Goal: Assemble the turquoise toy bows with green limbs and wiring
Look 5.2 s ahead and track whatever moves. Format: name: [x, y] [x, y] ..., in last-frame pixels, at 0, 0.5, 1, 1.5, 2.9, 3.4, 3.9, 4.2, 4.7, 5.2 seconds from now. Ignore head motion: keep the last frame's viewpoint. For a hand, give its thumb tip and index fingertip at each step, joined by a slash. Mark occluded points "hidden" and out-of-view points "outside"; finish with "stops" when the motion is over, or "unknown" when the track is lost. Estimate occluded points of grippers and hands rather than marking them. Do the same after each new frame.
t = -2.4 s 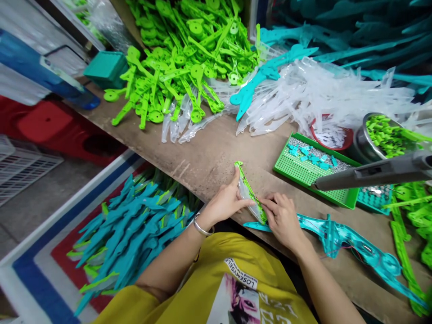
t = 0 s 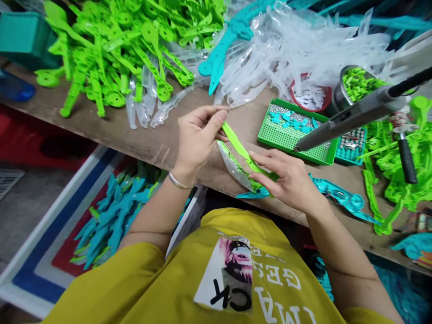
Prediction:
green limb cover: [240, 148] [251, 157] [243, 152] [232, 156] [230, 157] [231, 157] [232, 157] [231, 156] [236, 165] [237, 166]
clear plastic blade insert: [234, 170] [234, 170] [234, 170] [234, 170] [228, 167] [228, 164] [229, 164] [228, 164] [233, 175] [234, 176]
left hand: [229, 110]/[229, 110] [218, 139]/[219, 130] [217, 139]/[222, 134] [212, 136]/[218, 129] [224, 143]/[222, 133] [224, 143]/[220, 133] [227, 142]/[222, 142] stops
right hand: [254, 172]/[246, 154] [259, 171]/[256, 162] [251, 171]/[247, 160] [243, 173]/[238, 165] [228, 180]/[237, 158] [231, 176]/[235, 156] [233, 177]/[236, 156] [232, 178]/[235, 157] [230, 168]/[229, 169] [230, 171]/[236, 170]

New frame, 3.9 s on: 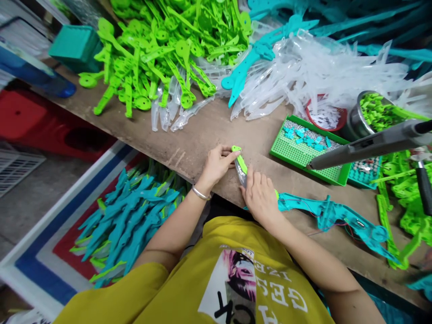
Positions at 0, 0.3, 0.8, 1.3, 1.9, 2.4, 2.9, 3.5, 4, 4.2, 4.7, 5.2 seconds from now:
turquoise bow body: [327, 212] [327, 212] [327, 212] [327, 212] [327, 212] [327, 212] [327, 212] [327, 212] [331, 209] [337, 208] [323, 203] [331, 202]
green limb cover: [244, 167] [243, 166] [247, 176] [248, 176] [245, 175] [249, 174] [252, 172] [253, 178] [254, 180] [263, 172] [278, 166] [258, 165]
clear plastic blade insert: [240, 174] [240, 173] [244, 185] [245, 186] [239, 177] [243, 177] [247, 177] [249, 186] [250, 187] [260, 180] [276, 171] [253, 169]
left hand: [241, 152]/[235, 151] [241, 152]/[237, 150] [240, 153]/[237, 151] [242, 152]/[238, 152] [265, 192]/[256, 182] [268, 191]/[257, 186] [270, 184]/[258, 179] [253, 160]/[250, 162] [242, 141]/[243, 148] [240, 134]/[248, 141] [253, 137]/[265, 146] [268, 171]/[258, 168]
right hand: [243, 186]/[247, 167] [242, 188]/[247, 167] [242, 178]/[239, 178] [242, 181]/[247, 181] [242, 184]/[241, 182] [265, 175]/[266, 186] [265, 174]/[266, 179] [266, 176]/[268, 188] [266, 176]/[268, 191] [270, 171]/[273, 189] [281, 174]/[271, 169] [272, 167]/[270, 175]

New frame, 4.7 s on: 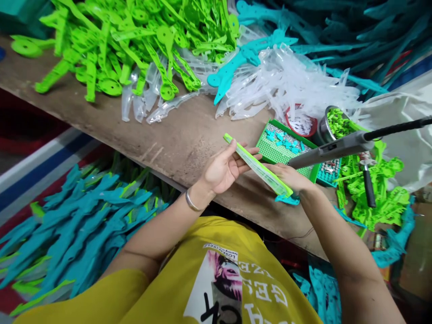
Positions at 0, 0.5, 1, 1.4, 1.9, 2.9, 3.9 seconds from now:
turquoise bow body: [297, 198] [304, 196] [294, 181] stops
green limb cover: [260, 166] [241, 165] stops
clear plastic blade insert: [258, 170] [236, 168] [235, 176] stops
grey electric screwdriver: [331, 152] [331, 152] [331, 152] [331, 152] [348, 136] [348, 148] [328, 171]
left hand: [238, 137]/[248, 146] [251, 170]/[241, 167] [243, 162]/[232, 158] [244, 157]/[232, 156] stops
right hand: [262, 173]/[253, 169] [254, 167]/[252, 175] [250, 168]/[252, 180] [288, 176]/[307, 180] [312, 138]/[319, 132] [313, 140]/[319, 138] [283, 166]/[287, 161]

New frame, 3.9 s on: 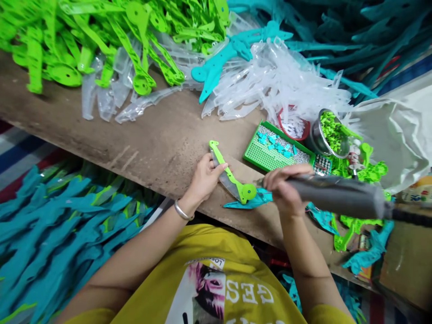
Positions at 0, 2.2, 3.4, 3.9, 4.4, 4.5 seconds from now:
grey electric screwdriver: [327, 193] hidden [298, 125] [256, 115] [251, 117] [248, 116]
left hand: [232, 164]/[221, 159] [231, 164]/[221, 158] [221, 147]/[216, 145] stops

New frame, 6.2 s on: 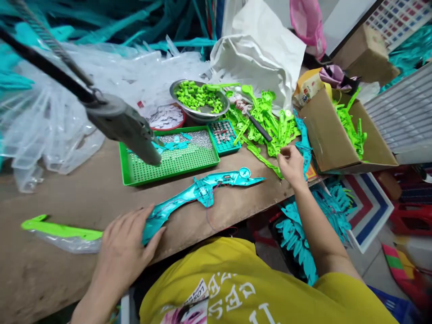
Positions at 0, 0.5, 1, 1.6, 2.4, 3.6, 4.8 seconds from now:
turquoise bow body: [203, 191] [190, 199] [182, 202] [159, 212] [153, 211] [146, 221] [146, 221]
green limb cover: [67, 231] [43, 234] [28, 232] outside outside outside outside
clear plastic blade insert: [70, 244] [43, 249] [29, 248] outside outside outside outside
green limb half-shell: hidden [284, 152] [268, 165] [240, 188] [231, 188] [216, 193] [226, 184]
thin red and blue wire: [209, 221] [209, 221] [209, 221] [209, 221] [209, 221] hidden [181, 167]
left hand: [162, 227]/[158, 206] [139, 234]/[137, 207] [129, 236]/[130, 209] [95, 247]/[93, 227] [98, 230]/[98, 217] [134, 252]/[141, 250] [223, 184]/[216, 194]
right hand: [277, 154]/[278, 150] [283, 147]/[285, 146] [269, 171]/[270, 165] [244, 184]/[238, 187] [236, 179]/[231, 184] [198, 239]/[186, 240] [229, 211]/[225, 214]

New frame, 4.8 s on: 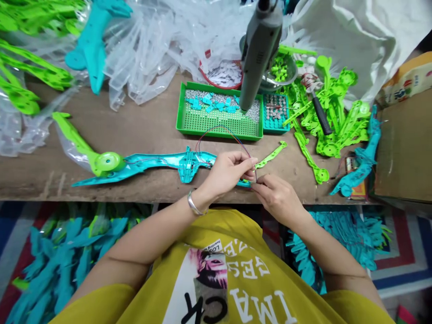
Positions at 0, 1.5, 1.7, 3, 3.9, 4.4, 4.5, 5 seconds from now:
green limb half-shell: [266, 160] [256, 178] [255, 178] [264, 172] [267, 169] stops
thin red and blue wire: [225, 129] [221, 135] [221, 135] [223, 138] [222, 142] stops
left hand: [266, 158]/[252, 167] [254, 206]/[258, 183] [254, 208]/[257, 180] [253, 207]/[257, 176] [253, 208]/[260, 187] stops
right hand: [256, 188]/[250, 189] [257, 175]/[258, 167] [257, 175]/[259, 167] [266, 174]/[266, 177] [276, 168]/[273, 166] stops

